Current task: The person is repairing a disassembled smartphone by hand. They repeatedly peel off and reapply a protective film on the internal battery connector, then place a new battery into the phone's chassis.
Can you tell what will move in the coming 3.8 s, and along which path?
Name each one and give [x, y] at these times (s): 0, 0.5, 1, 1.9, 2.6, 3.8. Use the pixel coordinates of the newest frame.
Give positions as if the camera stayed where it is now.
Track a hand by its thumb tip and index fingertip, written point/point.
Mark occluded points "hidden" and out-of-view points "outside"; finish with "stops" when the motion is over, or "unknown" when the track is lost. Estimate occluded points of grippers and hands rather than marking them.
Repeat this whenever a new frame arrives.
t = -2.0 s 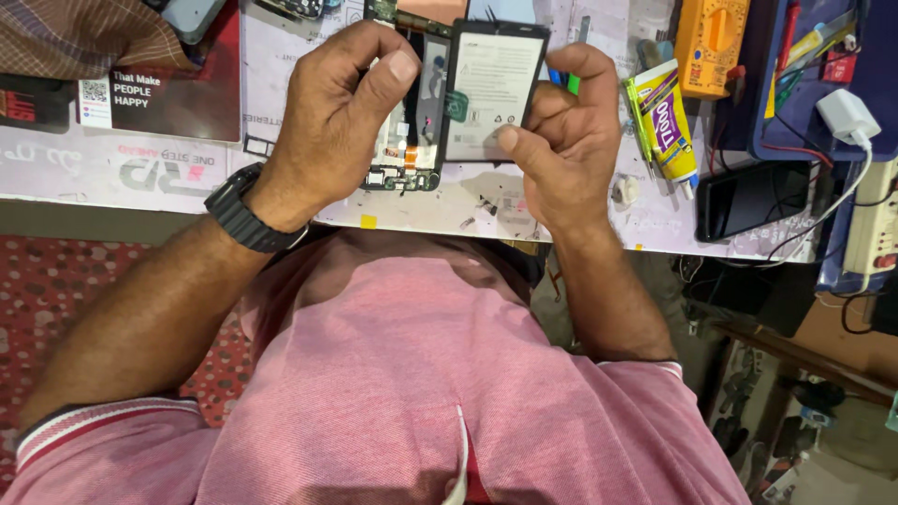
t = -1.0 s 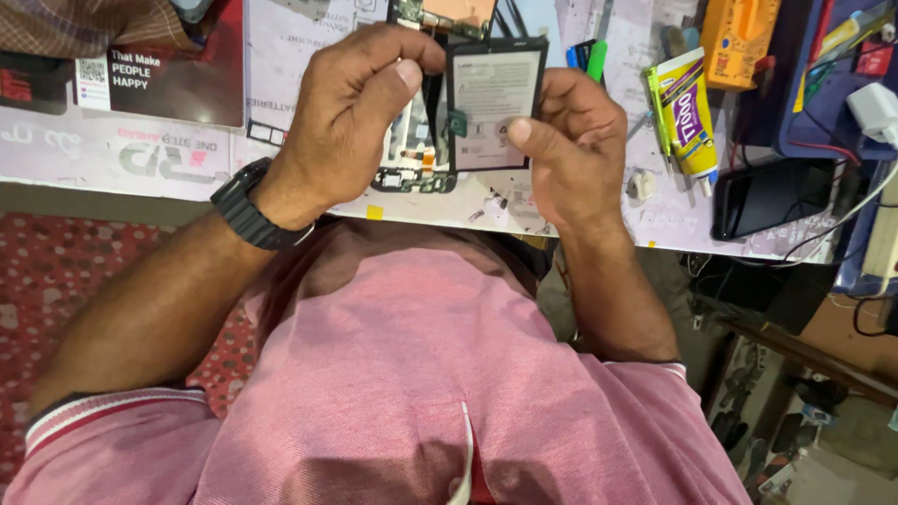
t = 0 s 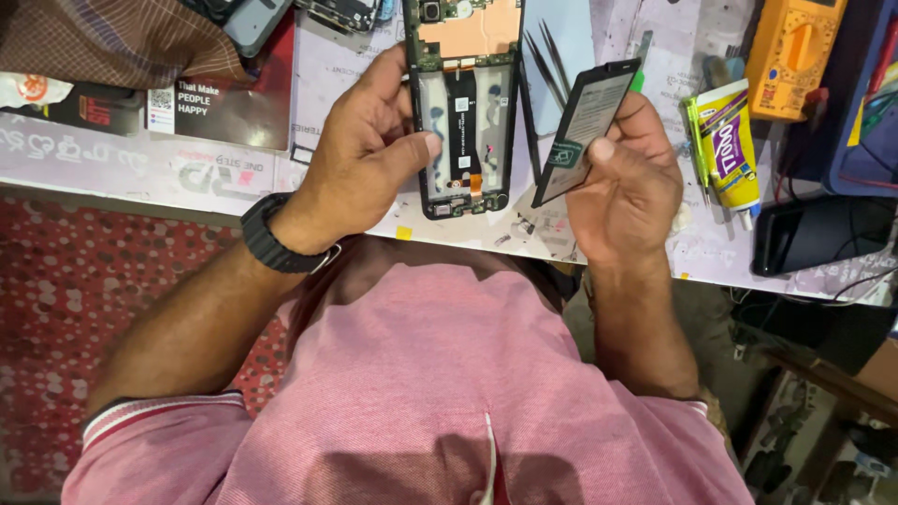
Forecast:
flat phone battery with white label: [582, 133] [554, 147] [588, 115] [570, 115] [528, 143] [491, 140]
opened smartphone chassis: [464, 98] [455, 108] [434, 90] [490, 84] [450, 115] [486, 76]
left hand: [431, 141]/[432, 38] [431, 102]/[468, 44] [375, 21]/[477, 35] [458, 89]/[462, 20] [408, 48]/[485, 62] [431, 69]/[499, 68]
right hand: [601, 144]/[593, 91] [577, 152]/[552, 121] [611, 124]/[604, 75] [593, 103]/[567, 65] [545, 146]/[556, 110] [512, 150]/[526, 128]

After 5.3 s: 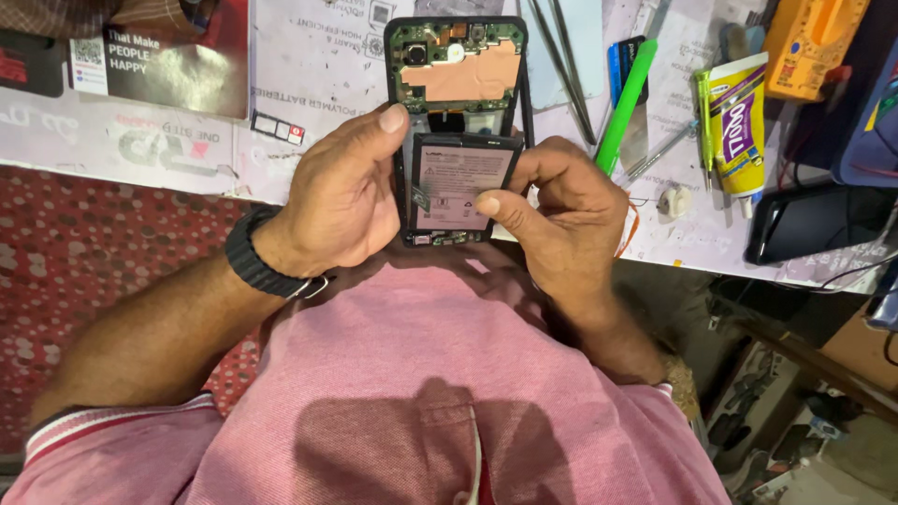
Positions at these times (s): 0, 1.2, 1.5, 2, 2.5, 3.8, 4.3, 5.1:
flat phone battery with white label: [460, 185] [447, 202] [451, 204] [446, 206] [446, 190] [457, 175] [453, 172] [452, 127]
opened smartphone chassis: [453, 130] [440, 153] [442, 155] [444, 158] [445, 145] [441, 122] [446, 125] [437, 96]
left hand: [395, 109]/[476, 107] [380, 129]/[454, 131] [382, 133]/[453, 135] [392, 152]/[453, 141] [404, 154]/[454, 117] [421, 142]/[451, 106] [426, 145]/[457, 108] [374, 83]/[465, 68]
right hand: [484, 196]/[503, 177] [468, 214]/[494, 191] [472, 216]/[501, 196] [470, 214]/[497, 199] [479, 190]/[497, 179] [492, 220]/[519, 156] [492, 212]/[518, 143] [433, 179]/[454, 180]

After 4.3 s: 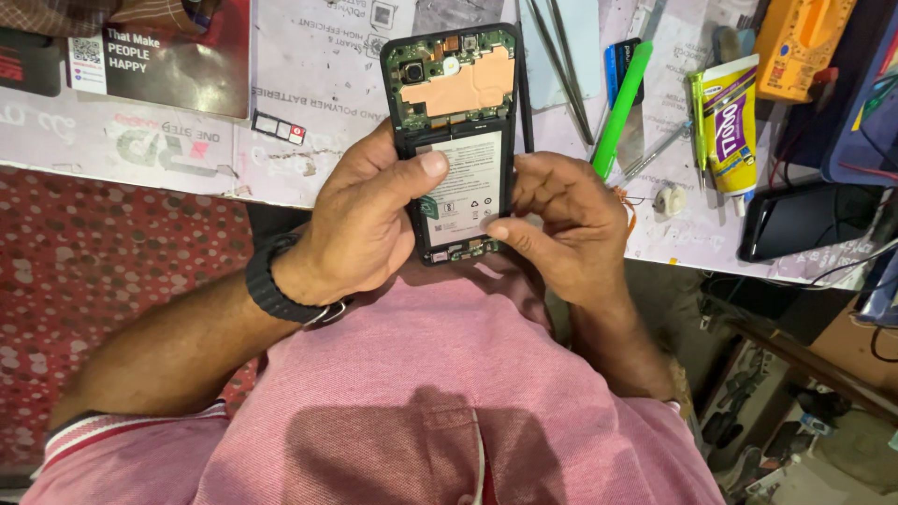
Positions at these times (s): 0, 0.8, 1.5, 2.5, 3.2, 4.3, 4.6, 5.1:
flat phone battery with white label: [460, 185] [459, 145] [459, 148] [472, 153] [491, 176] [656, 157] [653, 151] [600, 122]
opened smartphone chassis: [455, 140] [419, 133] [422, 135] [455, 127] [440, 132] [432, 165] [443, 131] [454, 114]
left hand: [434, 160]/[465, 123] [385, 102]/[474, 85] [388, 113]/[474, 89] [453, 174]/[498, 99] [396, 84]/[475, 89] [428, 94]/[433, 75] [435, 85]/[419, 58] [441, 93]/[386, 38]
right hand: [497, 224]/[524, 156] [440, 193]/[461, 194] [440, 189]/[458, 199] [449, 201]/[463, 196] [508, 195]/[516, 197] [682, 171]/[722, 105] [661, 168]/[691, 117] [621, 141]/[637, 114]

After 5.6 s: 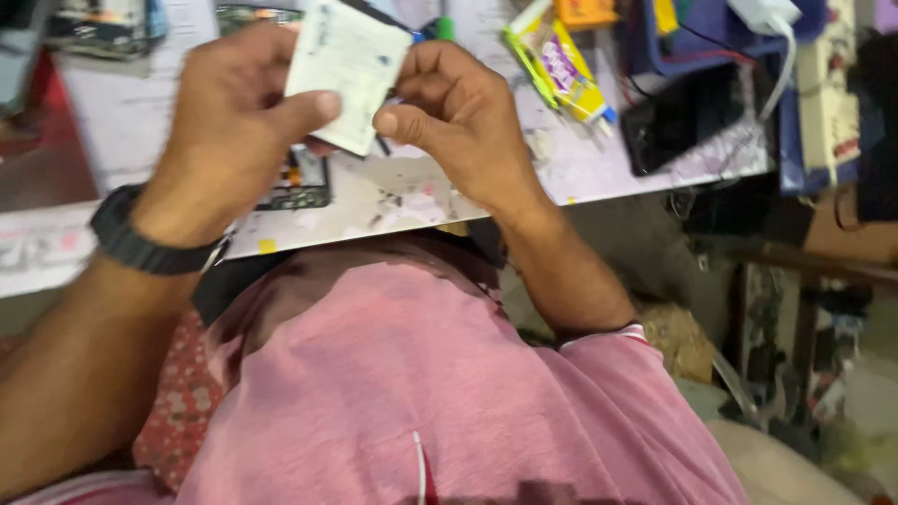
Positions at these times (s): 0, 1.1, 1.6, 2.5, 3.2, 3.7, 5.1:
flat phone battery with white label: [345, 76] [381, 119] [385, 126] [393, 139] [379, 117] [371, 104] [398, 136]
yellow and purple T7000 glue tube: [561, 65] [562, 84] [524, 68] [537, 83] [635, 85] [575, 77] [591, 76]
small white glue cap: [605, 129] [537, 137] [422, 114] hidden hidden hidden hidden
left hand: [341, 99]/[344, 57] [369, 134]/[354, 118] [421, 143]/[405, 110] [452, 55]/[411, 78] [423, 93]/[421, 53] [384, 138]/[337, 82] [364, 78]/[438, 87]
right hand: [402, 102]/[414, 67] [580, 44]/[568, 63] [500, 70]/[489, 62] [521, 73]/[516, 60] [626, 75]/[617, 67] [558, 76]/[552, 67] [682, 17]/[592, 65]

